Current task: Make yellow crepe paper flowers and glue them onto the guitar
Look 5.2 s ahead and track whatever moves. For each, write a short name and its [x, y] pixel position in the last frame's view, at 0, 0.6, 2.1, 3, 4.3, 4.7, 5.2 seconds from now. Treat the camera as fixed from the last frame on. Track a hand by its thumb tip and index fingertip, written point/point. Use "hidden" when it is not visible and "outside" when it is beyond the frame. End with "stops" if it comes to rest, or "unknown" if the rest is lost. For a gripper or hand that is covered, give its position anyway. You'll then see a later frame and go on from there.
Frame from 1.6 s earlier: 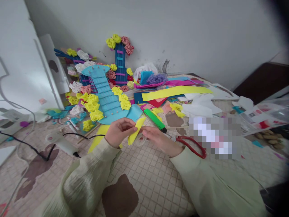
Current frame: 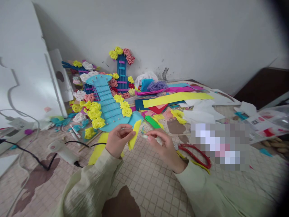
folded yellow crepe paper: [135, 134] [133, 133] [138, 136] [140, 135] [142, 138] [144, 141] [146, 141]
white thread spool: [147, 136] [145, 134] [146, 138] [154, 142] hidden hidden hidden
left hand: [136, 132]/[131, 128] [134, 131]/[129, 128] [139, 136]/[133, 133] [142, 138]/[137, 134] [142, 141]/[139, 137] [144, 143]/[143, 138] [145, 142]/[143, 138]

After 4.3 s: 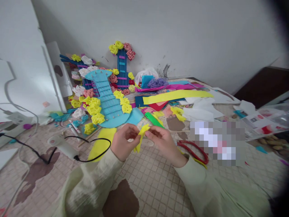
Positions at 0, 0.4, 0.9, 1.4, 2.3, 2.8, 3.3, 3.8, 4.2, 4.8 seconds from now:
folded yellow crepe paper: [142, 134] [143, 136] [145, 136] [150, 129] [149, 126] [148, 127] [148, 129] [144, 134] [140, 133] [139, 133]
left hand: [142, 137]/[139, 133] [144, 138]/[142, 134] [145, 138]/[143, 134] [146, 141]/[144, 132] [140, 133]/[138, 130] [140, 133]/[140, 128] [141, 135]/[141, 132] [145, 137]/[143, 138] [141, 134]/[140, 134] [140, 132]/[138, 132]
right hand: [146, 132]/[145, 131] [145, 133]/[145, 135] [148, 130]/[148, 131] [155, 124]/[155, 127] [155, 125]/[154, 123] [153, 127]/[152, 125] [152, 127]/[152, 125] [146, 132]/[147, 133] [148, 129]/[140, 142] [140, 148]/[138, 133]

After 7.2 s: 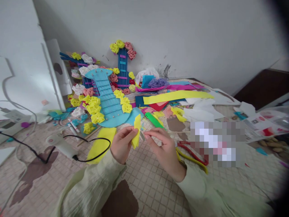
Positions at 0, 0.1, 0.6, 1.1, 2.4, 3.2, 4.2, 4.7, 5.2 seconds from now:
folded yellow crepe paper: [136, 131] [137, 132] [138, 135] [142, 136] [152, 129] [142, 131] [143, 136] [144, 138] [140, 138]
white thread spool: [154, 139] [155, 139] hidden hidden [138, 132] [146, 141] [154, 142] stops
left hand: [139, 131]/[137, 130] [140, 131]/[138, 130] [140, 134]/[138, 135] [143, 137]/[140, 135] [138, 133]/[139, 132] [145, 142]/[150, 140] [137, 139]/[149, 131] [145, 134]/[143, 140] [141, 130]/[139, 137]
right hand: [147, 137]/[144, 135] [147, 137]/[143, 135] [144, 138]/[139, 135] [145, 137]/[140, 135] [153, 129]/[152, 133] [149, 139]/[146, 138] unknown

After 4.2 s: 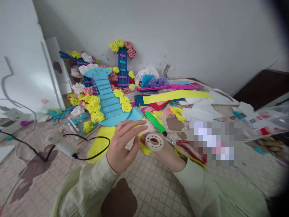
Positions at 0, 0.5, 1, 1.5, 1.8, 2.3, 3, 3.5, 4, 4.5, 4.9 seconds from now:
folded yellow crepe paper: [143, 134] [143, 137] [139, 137] [137, 134] [138, 134] [136, 133] [137, 134] [140, 133] [140, 133] [141, 133] [142, 134]
white thread spool: [153, 140] [156, 141] [155, 139] [151, 135] [149, 140] [148, 140] [153, 132] [154, 131] [155, 130] [156, 129] [157, 128]
left hand: [137, 137]/[148, 129] [144, 133]/[143, 139] [141, 129]/[139, 136] [139, 128]/[138, 133] [139, 129]/[139, 133] [137, 127]/[138, 132] [139, 129]/[139, 132] [140, 129]/[140, 132] [140, 129]/[141, 130] [142, 132]/[138, 124] [144, 133]/[142, 129]

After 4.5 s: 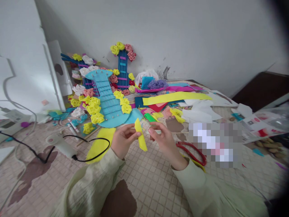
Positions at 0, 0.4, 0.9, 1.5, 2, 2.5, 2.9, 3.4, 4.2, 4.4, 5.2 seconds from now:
folded yellow crepe paper: [140, 134] [141, 136] [144, 138] [144, 138] [144, 138] [144, 138] [145, 139] [145, 139] [145, 137] [146, 135] [140, 133]
left hand: [142, 133]/[138, 126] [143, 135]/[141, 130] [146, 137]/[145, 133] [145, 136]/[143, 133] [145, 137]/[144, 133] [146, 139]/[144, 134] [146, 139]/[144, 135] [146, 140]/[144, 135] [145, 138]/[143, 138] [146, 138]/[146, 137] [141, 132]/[142, 133]
right hand: [149, 129]/[150, 124] [150, 128]/[152, 123] [154, 125]/[153, 122] [152, 128]/[155, 120] [148, 133]/[153, 119] [147, 134]/[152, 120] [148, 134]/[152, 121] [147, 135]/[151, 122] [147, 135]/[152, 121] [148, 133]/[154, 120] [145, 138]/[148, 123]

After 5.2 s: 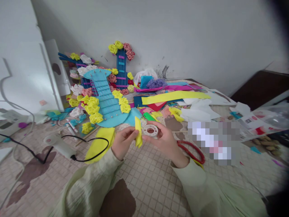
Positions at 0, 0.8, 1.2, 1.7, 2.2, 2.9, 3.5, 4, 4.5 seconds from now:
folded yellow crepe paper: [139, 132] [138, 132] [139, 132] [142, 136] [137, 131] [136, 130] [137, 132] [140, 136] [147, 142]
left hand: [140, 131]/[141, 132] [140, 133]/[140, 132] [140, 133]/[140, 132] [141, 136]/[144, 133] [136, 133]/[141, 129] [135, 132]/[139, 127] [139, 134]/[140, 130] [141, 135]/[137, 123] [148, 143]/[143, 136]
right hand: [143, 137]/[147, 123] [145, 137]/[148, 123] [143, 139]/[147, 123] [145, 136]/[149, 122] [143, 141]/[146, 123] [142, 141]/[146, 124] [146, 134]/[151, 121] [148, 131]/[152, 118] [150, 129]/[152, 118]

